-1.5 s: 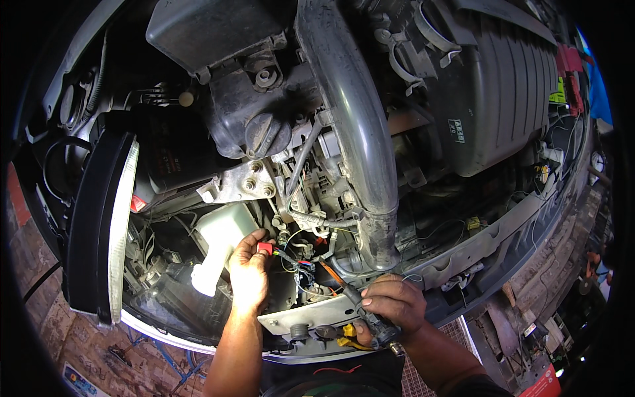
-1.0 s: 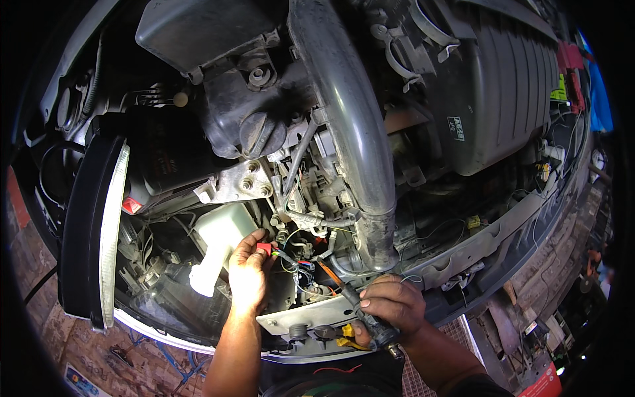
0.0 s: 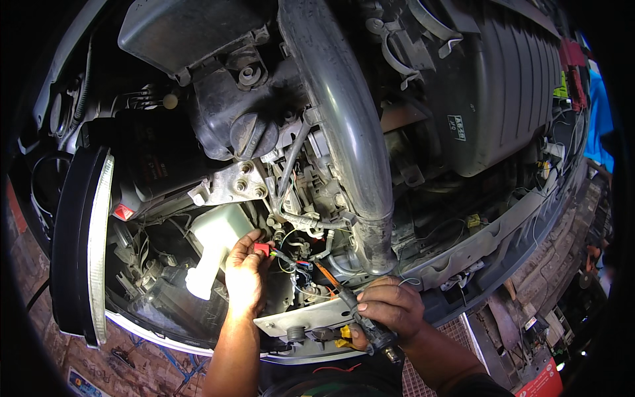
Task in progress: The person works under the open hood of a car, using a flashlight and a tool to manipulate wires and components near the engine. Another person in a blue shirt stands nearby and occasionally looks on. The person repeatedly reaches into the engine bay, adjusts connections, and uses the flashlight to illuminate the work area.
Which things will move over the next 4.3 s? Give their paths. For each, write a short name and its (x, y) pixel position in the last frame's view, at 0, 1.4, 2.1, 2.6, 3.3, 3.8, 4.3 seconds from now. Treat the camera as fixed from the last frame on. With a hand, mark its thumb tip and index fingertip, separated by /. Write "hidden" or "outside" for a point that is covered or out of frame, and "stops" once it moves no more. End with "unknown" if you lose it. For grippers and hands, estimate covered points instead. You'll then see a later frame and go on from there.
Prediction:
red wiring connector: (262, 249) (288, 259) (271, 244) stops
left hand: (259, 253)/(257, 233) (299, 269)/(284, 234) (274, 244)/(266, 223) (264, 240)/(263, 227) stops

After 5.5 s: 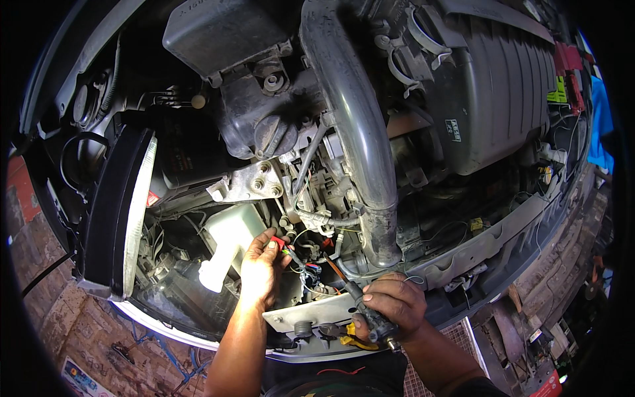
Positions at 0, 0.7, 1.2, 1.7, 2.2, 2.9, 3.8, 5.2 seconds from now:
test light probe with orange tip: (364, 307) (365, 306) (366, 309) (376, 308) (378, 285) (372, 256) (360, 249) (604, 234)
red wiring connector: (278, 243) (279, 243) (281, 243) (290, 255) (313, 251) (314, 238) (306, 235) (294, 234)
left hand: (271, 240)/(273, 231) (272, 241)/(273, 230) (276, 240)/(276, 231) (298, 265)/(295, 243) (320, 265)/(315, 246) (327, 256)/(317, 233) (316, 248)/(312, 228) (299, 242)/(300, 227)
right hand: (351, 314)/(365, 298) (352, 313)/(367, 298) (349, 316)/(366, 297) (356, 324)/(378, 295) (362, 291)/(375, 274) (356, 259)/(366, 241) (349, 253)/(364, 240) (603, 229)/(607, 219)

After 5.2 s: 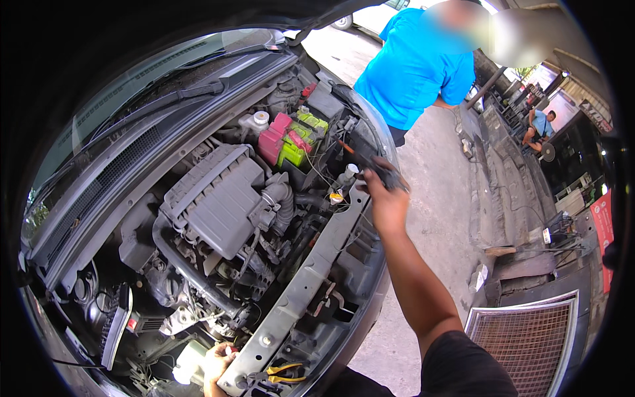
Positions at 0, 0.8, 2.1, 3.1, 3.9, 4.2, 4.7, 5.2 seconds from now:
test light probe with orange tip: (375, 168) (326, 104) (295, 132) (325, 146) (339, 107) (328, 93) (316, 93) (325, 92)
right hand: (365, 170)/(369, 159) (318, 108)/(324, 111) (280, 125)/(284, 128) (294, 139)/(305, 143) (328, 102)/(339, 112) (320, 95)/(323, 96) (309, 99)/(316, 103) (317, 96)/(328, 102)

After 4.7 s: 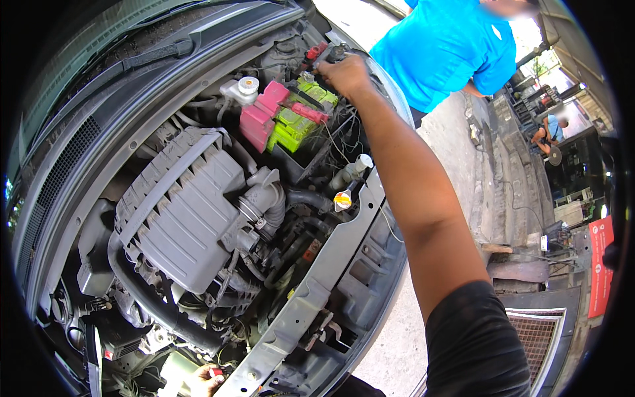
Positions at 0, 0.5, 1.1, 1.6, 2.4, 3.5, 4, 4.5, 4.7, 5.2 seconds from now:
test light probe with orange tip: (330, 59) (343, 58) (253, 377) (227, 368) outside (561, 370) (482, 384) outside hidden hidden
red wiring connector: hidden (218, 371) (227, 362) (234, 359) (223, 352) hidden hidden hidden hidden hidden
red alligator clamp: (309, 113) (309, 113) (309, 113) (309, 113) (309, 113) (309, 113) (309, 113) (309, 113) (309, 113) (342, 89)
right hand: (321, 65)/(329, 71) (332, 62)/(345, 71) (261, 384)/(241, 375) (222, 371)/(208, 360) outside (552, 379)/(563, 366) (512, 339)/(525, 327) (416, 119)/(402, 119) (293, 79)/(300, 78) (273, 145)/(271, 146)

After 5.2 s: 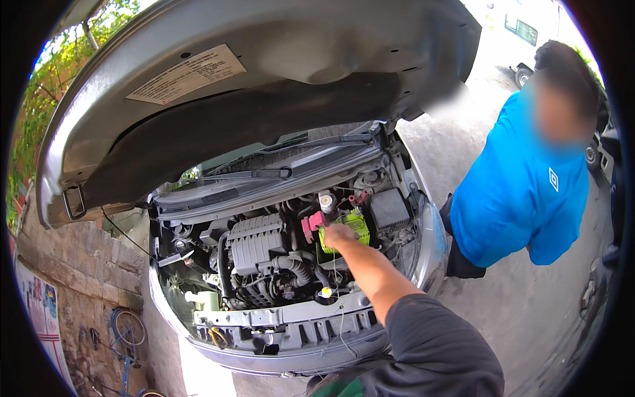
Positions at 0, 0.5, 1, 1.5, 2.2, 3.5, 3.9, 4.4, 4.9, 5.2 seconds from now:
test light probe with orange tip: hidden hidden hidden hidden hidden hidden (215, 375) outside (234, 382) (223, 330)
red alligator clamp: (349, 229) (371, 222) (332, 312) stops
red alligator clamp: (358, 198) (358, 198) (358, 198) hidden hidden (354, 215) (345, 232) stops
left hand: outside outside outside outside outside outside (204, 367)/(215, 363) (235, 388)/(251, 387) (214, 389)/(221, 374) (186, 341)/(190, 334)
right hand: (329, 239)/(333, 238) (378, 221)/(364, 220) (340, 320)/(338, 306) (342, 214)/(350, 193) (375, 190)/(377, 185) (339, 226)/(358, 220) (284, 383)/(287, 375) outside/(241, 390) (228, 379)/(230, 373) (219, 329)/(224, 323)

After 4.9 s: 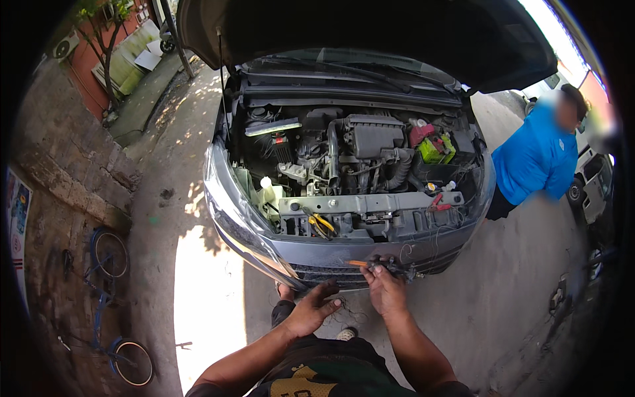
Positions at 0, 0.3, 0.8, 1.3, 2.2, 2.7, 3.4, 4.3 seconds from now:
test light probe with orange tip: (387, 267) (347, 211) (321, 190) (312, 198) (297, 207) (304, 201) (320, 195) (320, 191)
red wiring connector: hidden hidden (294, 203) hidden hidden (286, 215) (306, 215) (308, 215)
left hand: (336, 300)/(328, 281) (258, 245)/(259, 237) (285, 209)/(292, 204) (297, 222)/(300, 225) (298, 236)/(300, 234) (290, 221)/(289, 218) (306, 219)/(308, 214) (306, 218)/(313, 214)
right hand: (376, 267)/(379, 256) (339, 211)/(345, 204) (313, 192)/(317, 187) (308, 199)/(310, 190) (300, 208)/(304, 193) (300, 199)/(306, 189) (312, 198)/(316, 191) (312, 197)/(315, 184)

